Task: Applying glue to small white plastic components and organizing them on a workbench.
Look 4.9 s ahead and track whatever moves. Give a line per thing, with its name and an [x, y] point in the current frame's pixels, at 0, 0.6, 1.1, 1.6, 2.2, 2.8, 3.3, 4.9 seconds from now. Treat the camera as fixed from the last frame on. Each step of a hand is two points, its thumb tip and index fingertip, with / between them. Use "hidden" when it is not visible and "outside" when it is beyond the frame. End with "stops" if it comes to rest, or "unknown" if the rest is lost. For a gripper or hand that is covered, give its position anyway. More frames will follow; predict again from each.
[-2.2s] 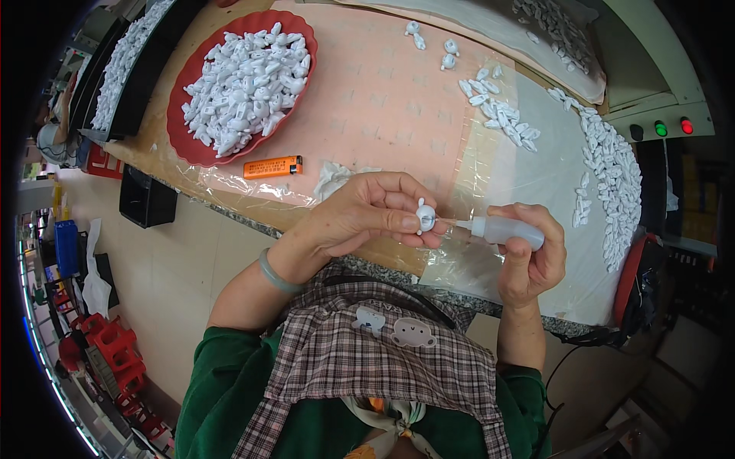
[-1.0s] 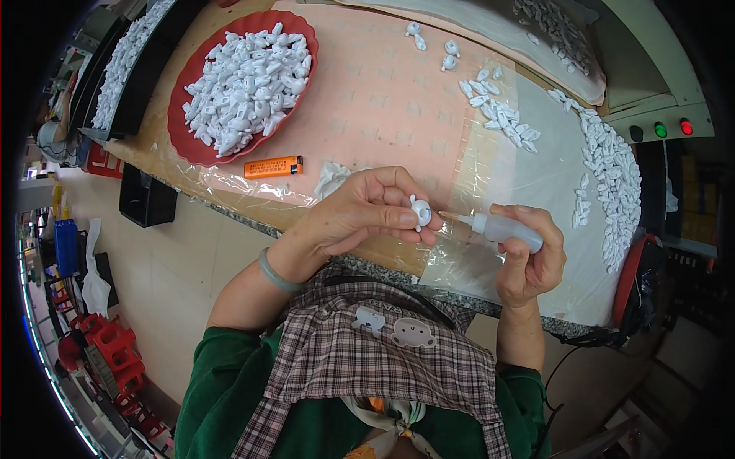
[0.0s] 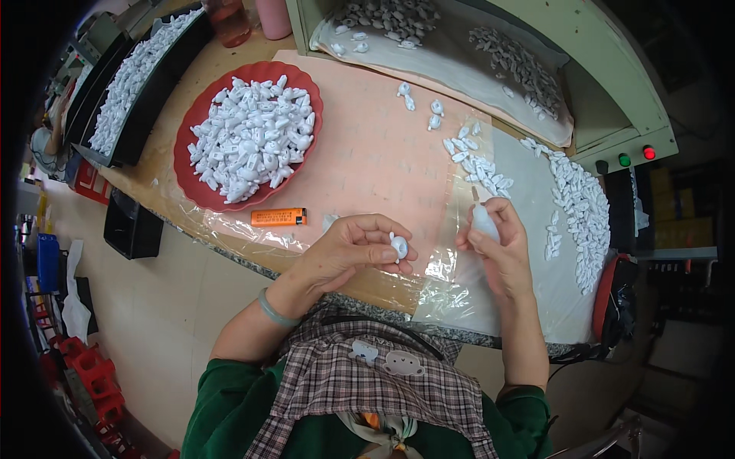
translucent glue bottle: [483, 223] [426, 105] [447, 132] [460, 250] [447, 260] [443, 264] [442, 266] [471, 235]
round white plastic component: [399, 247] [400, 250] [397, 244] [401, 244] [402, 262] [399, 266] [399, 267] hidden
small white plastic piece: [409, 102] [408, 99] [416, 138] [417, 251] [411, 264] [409, 267] [409, 269] hidden
left hand: [395, 250]/[406, 235] [395, 258]/[410, 242] [392, 249]/[408, 232] [397, 250]/[404, 236] [399, 271]/[399, 256] [398, 278]/[399, 258] [397, 279]/[399, 259] [407, 6]/outside
right hand: [474, 228]/[481, 210] [419, 111]/[419, 94] [427, 139]/[429, 136] [426, 253]/[434, 246] [416, 267]/[424, 262] [411, 273]/[418, 267] [411, 274]/[417, 267] [447, 233]/[451, 225]

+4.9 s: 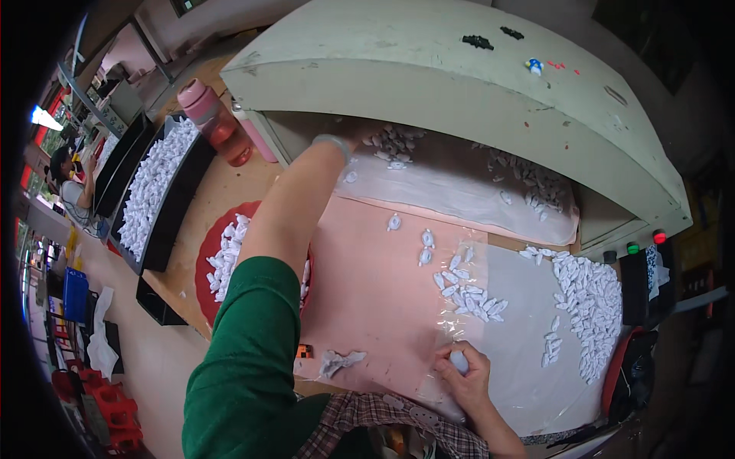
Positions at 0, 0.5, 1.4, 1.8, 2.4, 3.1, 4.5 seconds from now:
translucent glue bottle: [458, 360] [449, 361] [440, 360] [439, 364] [436, 365] [436, 363] [482, 351]
handful of white plastic components: [393, 142] [393, 152] [403, 250] [362, 275] stops
left hand: [394, 113]/[387, 98] [409, 130]/[400, 108] [397, 247]/[390, 230] [367, 166]/[363, 153] [373, 144]/[366, 129] [376, 247]/[379, 239] [423, 319]/[434, 301]
right hand: [435, 361]/[440, 353] [428, 361]/[433, 353] [419, 362]/[424, 354] [420, 365]/[424, 356] [419, 367]/[423, 359] [417, 366]/[423, 355] [461, 347]/[465, 338]

